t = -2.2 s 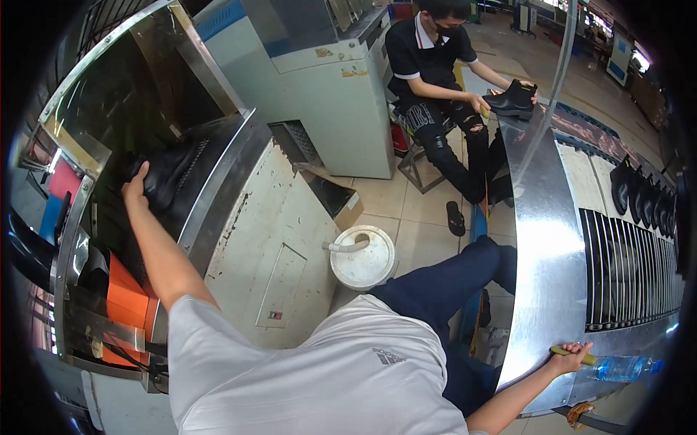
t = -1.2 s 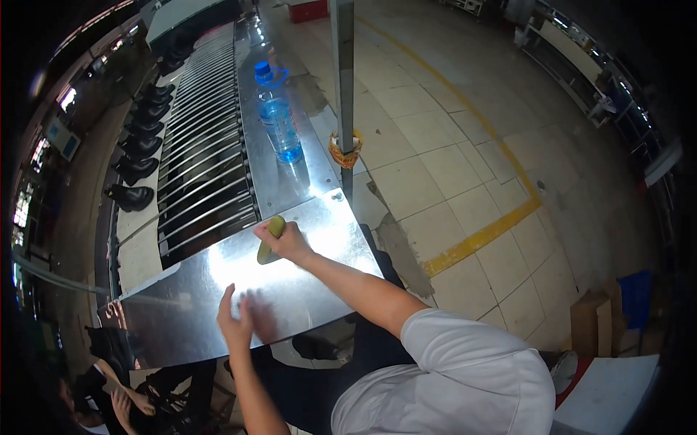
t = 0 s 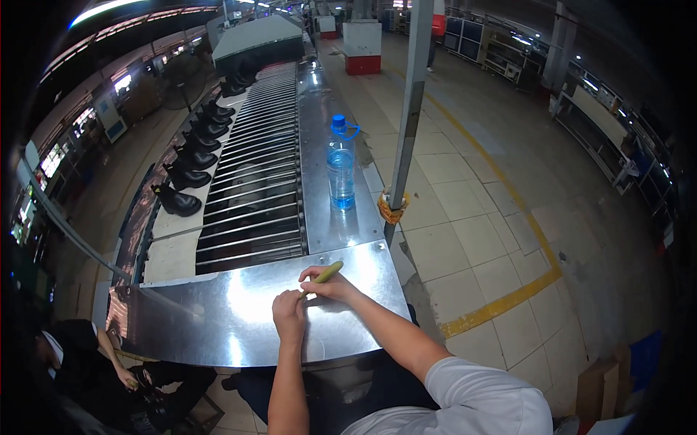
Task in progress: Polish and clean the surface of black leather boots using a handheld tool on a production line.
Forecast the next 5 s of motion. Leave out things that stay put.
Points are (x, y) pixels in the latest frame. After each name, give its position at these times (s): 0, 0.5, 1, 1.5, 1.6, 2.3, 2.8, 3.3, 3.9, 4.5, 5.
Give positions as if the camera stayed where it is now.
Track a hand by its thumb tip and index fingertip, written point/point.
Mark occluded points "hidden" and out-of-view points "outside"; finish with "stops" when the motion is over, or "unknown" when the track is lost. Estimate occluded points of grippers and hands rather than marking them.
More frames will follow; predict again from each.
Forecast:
olive-green polishing stick: (321, 277) (316, 281) (315, 275) (320, 281) (316, 282) (319, 308) (311, 300) (312, 289) (313, 299) (318, 281) (315, 293)
right hand: (299, 287)/(299, 283) (298, 286)/(299, 285) (297, 276)/(303, 277) (306, 279)/(307, 277) (304, 286)/(302, 280) (302, 318)/(288, 288) (302, 313)/(293, 285) (305, 311)/(296, 281) (304, 313)/(293, 286) (309, 296)/(305, 275) (307, 309)/(297, 281)

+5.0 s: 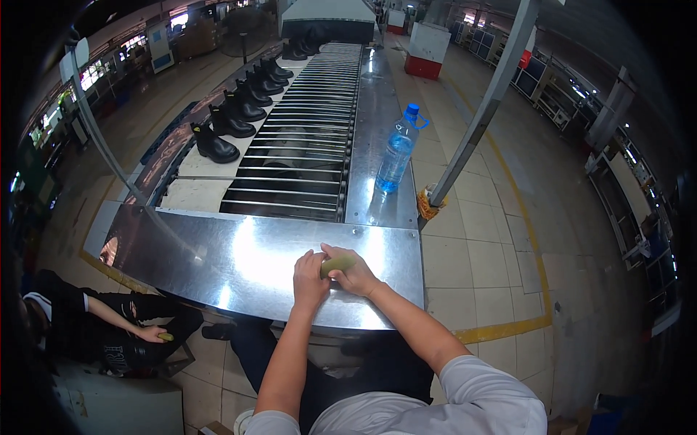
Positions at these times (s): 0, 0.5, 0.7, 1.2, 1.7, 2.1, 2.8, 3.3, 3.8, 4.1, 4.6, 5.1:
olive-green polishing stick: (335, 264) (333, 267) (342, 271) (340, 277) (343, 274) (341, 260) (330, 258) (332, 260) (336, 264) (323, 254) (331, 255) (336, 268)
left hand: (329, 270)/(324, 256) (332, 272)/(323, 252) (336, 277)/(333, 254) (338, 272)/(334, 256) (338, 276)/(331, 248) (335, 271)/(333, 252) (323, 261)/(315, 252) (331, 268)/(324, 256) (328, 270)/(328, 257) (331, 271)/(331, 258) (337, 275)/(338, 260) (335, 272)/(338, 261)
right hand: (325, 276)/(322, 247) (327, 281)/(326, 247) (325, 286)/(327, 242) (324, 292)/(317, 261) (323, 286)/(324, 246) (354, 242)/(358, 226) (343, 265)/(343, 255) (344, 263)/(343, 251) (342, 261)/(342, 246) (341, 263)/(341, 245) stops

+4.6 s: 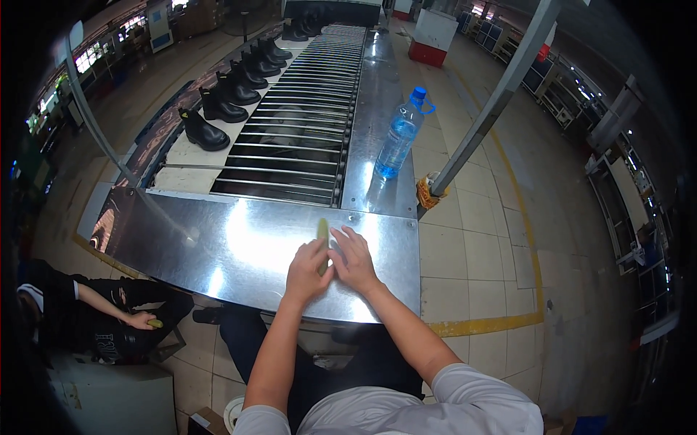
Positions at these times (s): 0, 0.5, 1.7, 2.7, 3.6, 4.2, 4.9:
olive-green polishing stick: (322, 244) (327, 257) (330, 265) (332, 236) (328, 256) (322, 249) (332, 253)
left hand: (327, 265)/(329, 249) (326, 262)/(329, 250) (328, 258)/(323, 247) (309, 246)/(306, 239) (329, 258)/(324, 246) (316, 249)/(304, 241) (324, 254)/(318, 242)
right hand: (332, 251)/(334, 229) (332, 251)/(334, 228) (338, 247)/(338, 233) (347, 239)/(346, 232) (337, 246)/(339, 235) (330, 255)/(331, 240) (340, 245)/(340, 237)

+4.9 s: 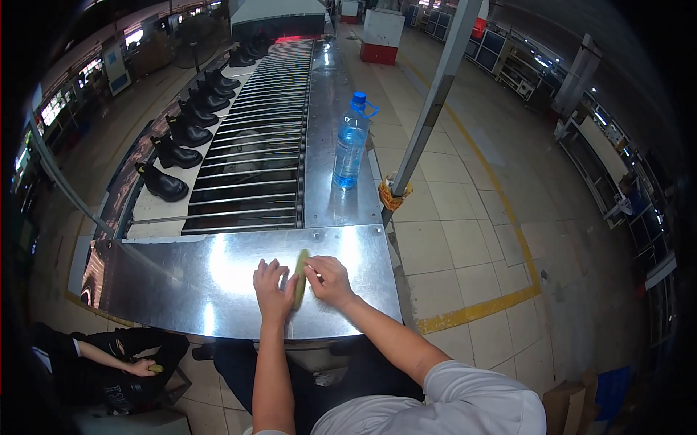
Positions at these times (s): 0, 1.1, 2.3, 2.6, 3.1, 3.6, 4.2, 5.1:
olive-green polishing stick: (301, 278) (297, 279) (283, 283) (278, 285) (285, 285) stops
left hand: (295, 279)/(287, 269) (301, 283)/(294, 268) (319, 317)/(311, 291) (299, 312)/(295, 292) (323, 336)/(300, 306) (319, 365)/(319, 351) (306, 354)/(283, 330) (340, 381)/(334, 358)
right hand: (307, 270)/(305, 261) (306, 268)/(306, 259) (273, 274)/(274, 262) (280, 271)/(278, 261) (278, 339)/(267, 300) (271, 361)/(259, 353) (285, 365)/(278, 358) (302, 393)/(272, 371)

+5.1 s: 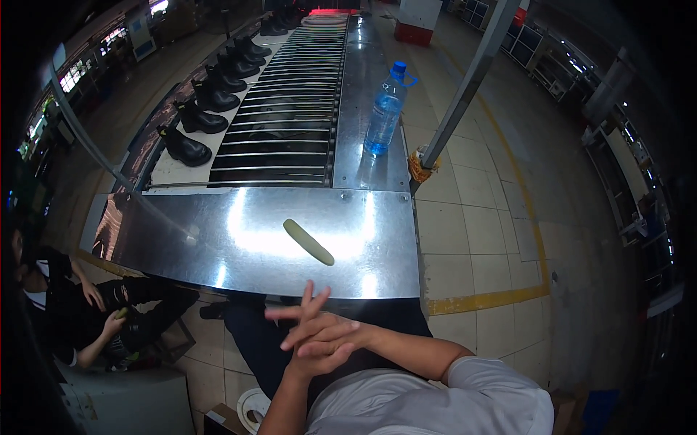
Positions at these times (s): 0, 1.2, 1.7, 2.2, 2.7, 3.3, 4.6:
olive-green polishing stick: (308, 241) (303, 240) (299, 236) (313, 215) (334, 215) (336, 210) (340, 203)
left hand: (351, 346)/(349, 320) (271, 261)/(269, 253) (264, 247)/(265, 243) (269, 227)/(268, 226) stops
right hand: (311, 355)/(284, 329) (303, 258)/(302, 244) (309, 236)/(298, 221) (306, 223)/(312, 209) (330, 205)/(319, 208) (326, 208)/(325, 202) (327, 205)/(329, 195)

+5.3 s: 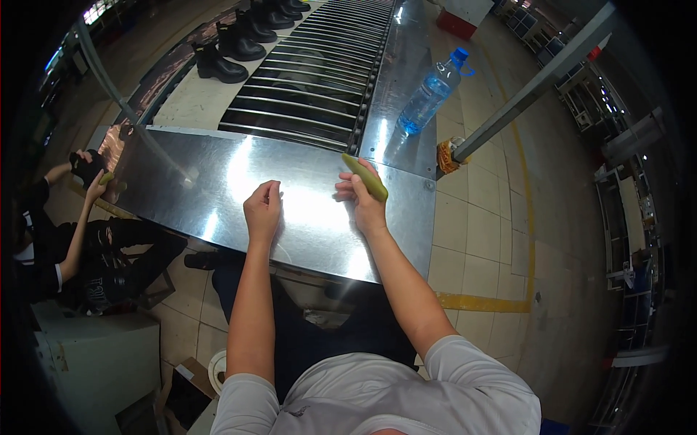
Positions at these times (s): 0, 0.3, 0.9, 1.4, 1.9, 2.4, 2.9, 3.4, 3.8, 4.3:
olive-green polishing stick: (365, 177) (360, 187) (369, 178) (366, 180) (359, 188) (346, 194) (331, 196) (328, 197) (326, 194) (320, 192)
left hand: (277, 183)/(279, 181) (277, 184)/(279, 182) (279, 183)/(280, 181) (278, 184)/(280, 182) (279, 184)/(280, 183) (317, 216)/(314, 199) (314, 214)/(311, 198) (313, 211)/(313, 192) stops
right hand: (354, 177)/(354, 162) (350, 182)/(348, 174) (359, 174)/(361, 160) (355, 174)/(354, 164) (351, 178)/(347, 173) (338, 188)/(338, 185) (334, 195)/(330, 187) (340, 191)/(341, 169) (341, 193)/(337, 178) (335, 195)/(334, 183)

